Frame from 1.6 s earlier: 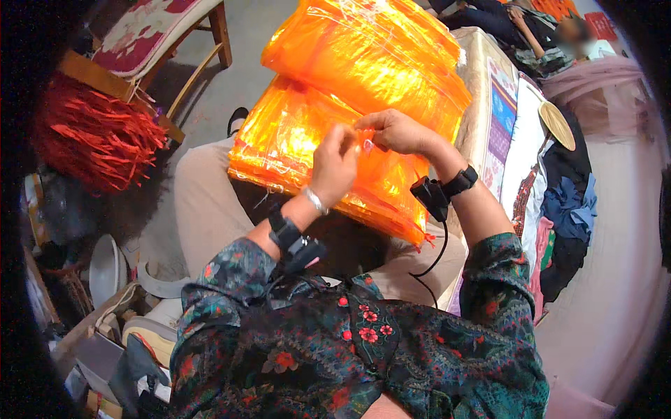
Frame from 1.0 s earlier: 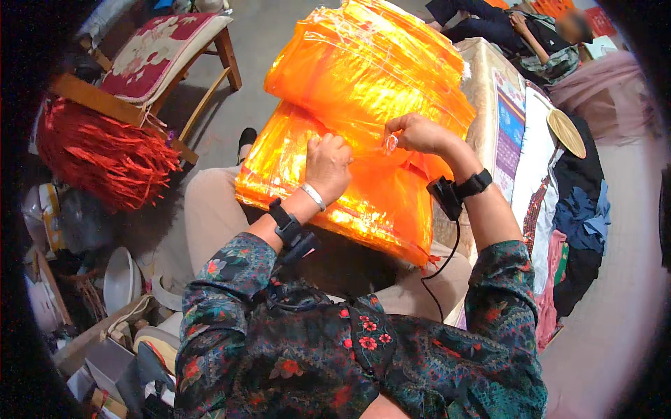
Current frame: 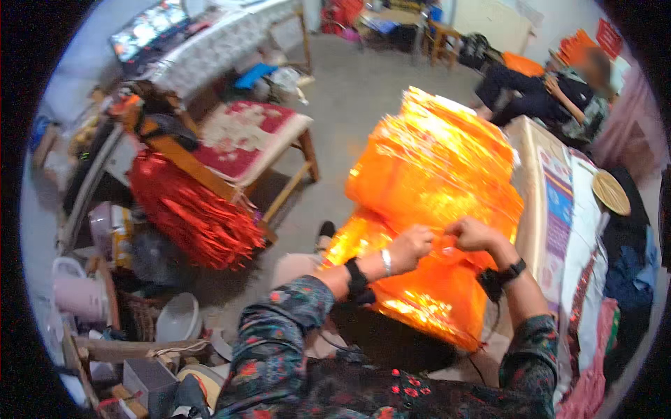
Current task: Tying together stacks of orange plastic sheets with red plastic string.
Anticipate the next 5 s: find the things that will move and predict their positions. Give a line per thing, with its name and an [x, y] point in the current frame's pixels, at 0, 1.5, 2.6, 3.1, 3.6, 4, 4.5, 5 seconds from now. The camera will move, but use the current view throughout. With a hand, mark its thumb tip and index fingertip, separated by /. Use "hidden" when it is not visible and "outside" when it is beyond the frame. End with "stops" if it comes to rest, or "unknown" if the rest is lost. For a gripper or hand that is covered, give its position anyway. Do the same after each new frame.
orange plastic mesh bag: [419, 270] [421, 266] [414, 261] [413, 258] [420, 261] [412, 262] stops
red plastic string: hidden [415, 324] [447, 322] [445, 324] [509, 337] [477, 329] [411, 351] [399, 359]
long metal needle: hidden hidden [451, 294] [449, 292] [560, 334] [528, 335] [485, 335] [440, 330]
left hand: [418, 256]/[422, 254] [420, 266]/[421, 264] [433, 270]/[430, 264] [427, 264]/[425, 258] [470, 316]/[463, 318] [455, 308]/[448, 318] [420, 316]/[438, 335] [425, 315]/[424, 327]
right hand: [456, 243]/[449, 240] [434, 339]/[431, 340] [455, 305]/[452, 302] [448, 310]/[445, 307] [549, 341]/[542, 340] [507, 337]/[498, 339] [419, 339]/[414, 347] [434, 339]/[428, 335]

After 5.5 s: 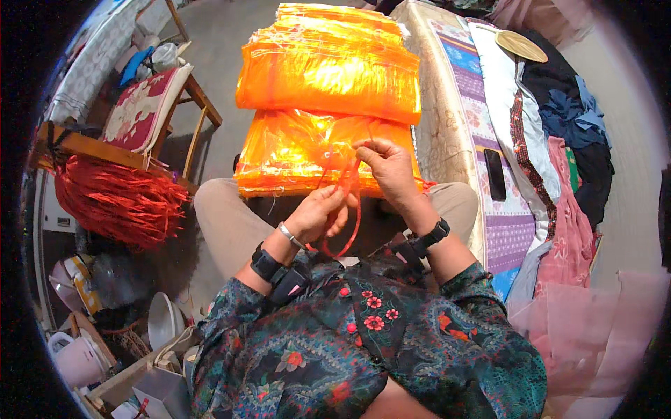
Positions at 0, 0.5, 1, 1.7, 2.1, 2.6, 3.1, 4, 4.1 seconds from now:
red plastic string: [349, 222] [343, 224] [341, 226] [332, 203] [343, 229] [343, 236] [335, 236] [355, 223] [355, 221]
long metal needle: [371, 138] [365, 150] [364, 163] [363, 180] [351, 172] [336, 163] [339, 170] [380, 158] [384, 153]
left hand: [343, 189]/[353, 203] [349, 191]/[359, 204] [337, 197]/[340, 195] [336, 211]/[333, 219] [335, 198]/[332, 200] [326, 187]/[326, 177] [326, 200]/[327, 194] [338, 187]/[335, 197] [334, 179]/[332, 189]
right hand: [358, 149]/[356, 148] [346, 172]/[346, 170] [346, 167]/[343, 162] [335, 199]/[333, 196] [337, 190]/[342, 194] [329, 178]/[329, 187] [333, 196]/[334, 197] [369, 174]/[373, 178] [374, 167]/[377, 170]

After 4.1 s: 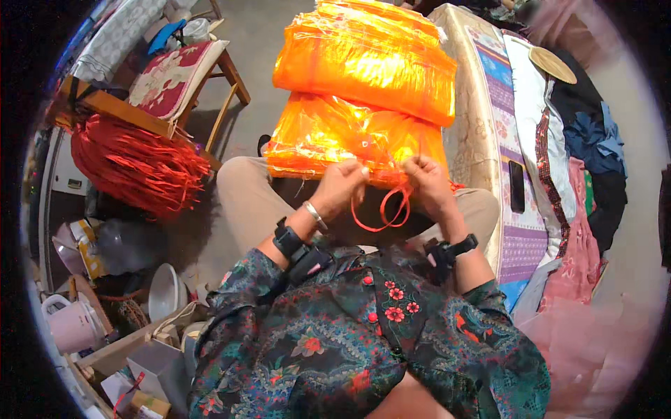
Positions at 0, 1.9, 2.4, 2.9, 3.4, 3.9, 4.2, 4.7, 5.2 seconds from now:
red plastic string: [384, 212] [327, 134] [273, 106] [274, 103] hidden hidden hidden hidden hidden
red plastic string: hidden hidden hidden hidden hidden hidden hidden [215, 166] [276, 197]
long metal needle: [419, 149] hidden hidden hidden hidden hidden [425, 162] [387, 173] [331, 191]
left hand: [367, 168]/[364, 177] [284, 141]/[276, 136] [317, 127]/[310, 123] [316, 125]/[311, 117] [270, 157]/[270, 159] [199, 165]/[199, 164] [159, 156]/[159, 152] [277, 169]/[274, 171] [334, 150]/[349, 163]
right hand: [409, 161]/[410, 165] [423, 109]/[420, 103] [371, 130]/[379, 123] [380, 131]/[385, 125] [446, 187]/[444, 183] [464, 163]/[458, 159] [432, 172]/[428, 171] [357, 178]/[351, 182] [341, 202]/[337, 207]

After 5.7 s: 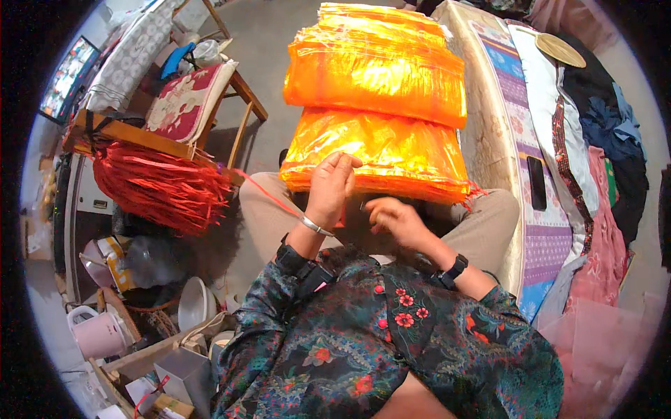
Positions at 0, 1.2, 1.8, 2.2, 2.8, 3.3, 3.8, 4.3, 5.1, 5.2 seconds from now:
orange plastic mesh bag: [375, 82] [375, 82] [375, 82] [375, 82] [375, 78] [398, 79] [381, 136] [380, 153] stops
red plastic string: [281, 204] [301, 223] [324, 220] [400, 246] [473, 194] [475, 194] [472, 200] hidden hidden hidden
long metal needle: [365, 209] hidden hidden hidden hidden [477, 170] [472, 138] hidden hidden hidden
left hand: [346, 154]/[356, 163] [382, 185]/[386, 194] [321, 157]/[326, 162] [362, 185]/[363, 192] [374, 79]/[374, 78] [381, 99]/[380, 99] [399, 149]/[391, 146] [310, 170]/[305, 172] [295, 158]/[294, 149] [290, 152]/[290, 150]
right hand: [377, 215]/[373, 215] [401, 201]/[392, 193] [399, 192]/[392, 205] [501, 173]/[499, 168] [484, 180]/[481, 174] [487, 181]/[481, 179] [469, 155]/[473, 150] [458, 187]/[454, 181] [455, 188]/[453, 176] [458, 184]/[457, 172]

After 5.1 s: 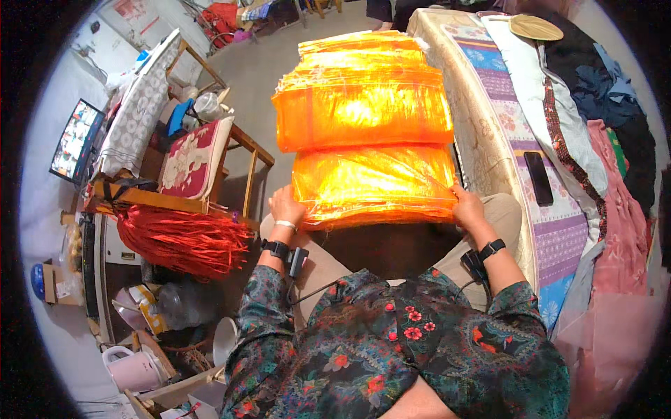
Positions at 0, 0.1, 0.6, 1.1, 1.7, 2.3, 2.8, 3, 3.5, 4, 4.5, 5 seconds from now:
orange plastic mesh bag: [374, 180] [373, 181] [343, 186] [348, 175] [359, 172] [364, 173] [375, 180] [358, 183] [363, 188] [358, 185] [369, 185] [387, 177]
long metal needle: hidden hidden hidden [298, 152] [304, 164] [302, 183] [350, 178] [372, 177] [432, 174] [440, 174] [447, 175] [453, 176]
left hand: [297, 200]/[295, 191] [291, 195]/[291, 192] [279, 179]/[282, 180] [323, 168]/[324, 168] [323, 138]/[326, 137] [298, 127]/[303, 124] [294, 170]/[298, 167] [294, 184]/[285, 172] [286, 198]/[284, 199] [350, 208]/[351, 200] [312, 210]/[312, 210] [385, 196]/[386, 189]
right hand: [455, 201]/[452, 189] [456, 197]/[454, 185] [321, 173]/[326, 160] [296, 150]/[290, 150] [309, 182]/[309, 184] [306, 197]/[307, 199] [309, 193]/[306, 176] [409, 176]/[411, 171] [439, 183]/[445, 177] [378, 171]/[385, 167] [464, 197]/[465, 197] [460, 188]/[464, 188]

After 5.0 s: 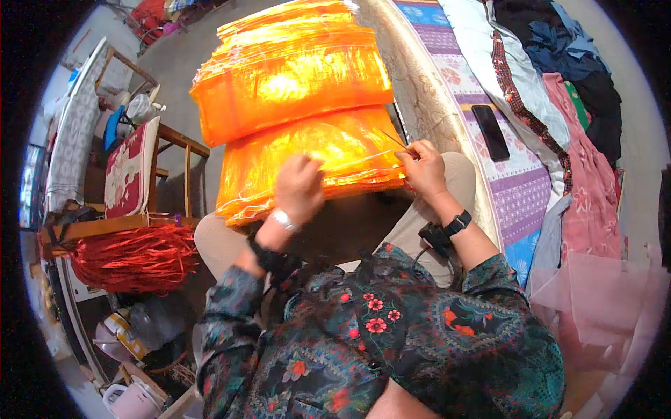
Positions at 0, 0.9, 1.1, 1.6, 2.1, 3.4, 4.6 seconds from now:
orange plastic mesh bag: [315, 155] [307, 158] [306, 159] [309, 158] [304, 157] [284, 159] [277, 166]
long metal needle: [394, 140] [361, 146] [365, 147] [366, 140] [335, 123] [282, 143] [284, 163]
left hand: [319, 175]/[318, 168] [339, 139]/[347, 139] [341, 138]/[349, 139] [341, 137]/[347, 137] [336, 150]/[335, 146] [281, 167]/[277, 161] [258, 178]/[259, 174]
right hand: [403, 153]/[408, 152] [391, 154]/[380, 148] [392, 150]/[380, 144] [393, 142]/[386, 138] [357, 129]/[340, 122] [317, 132]/[294, 133] [307, 150]/[303, 154]

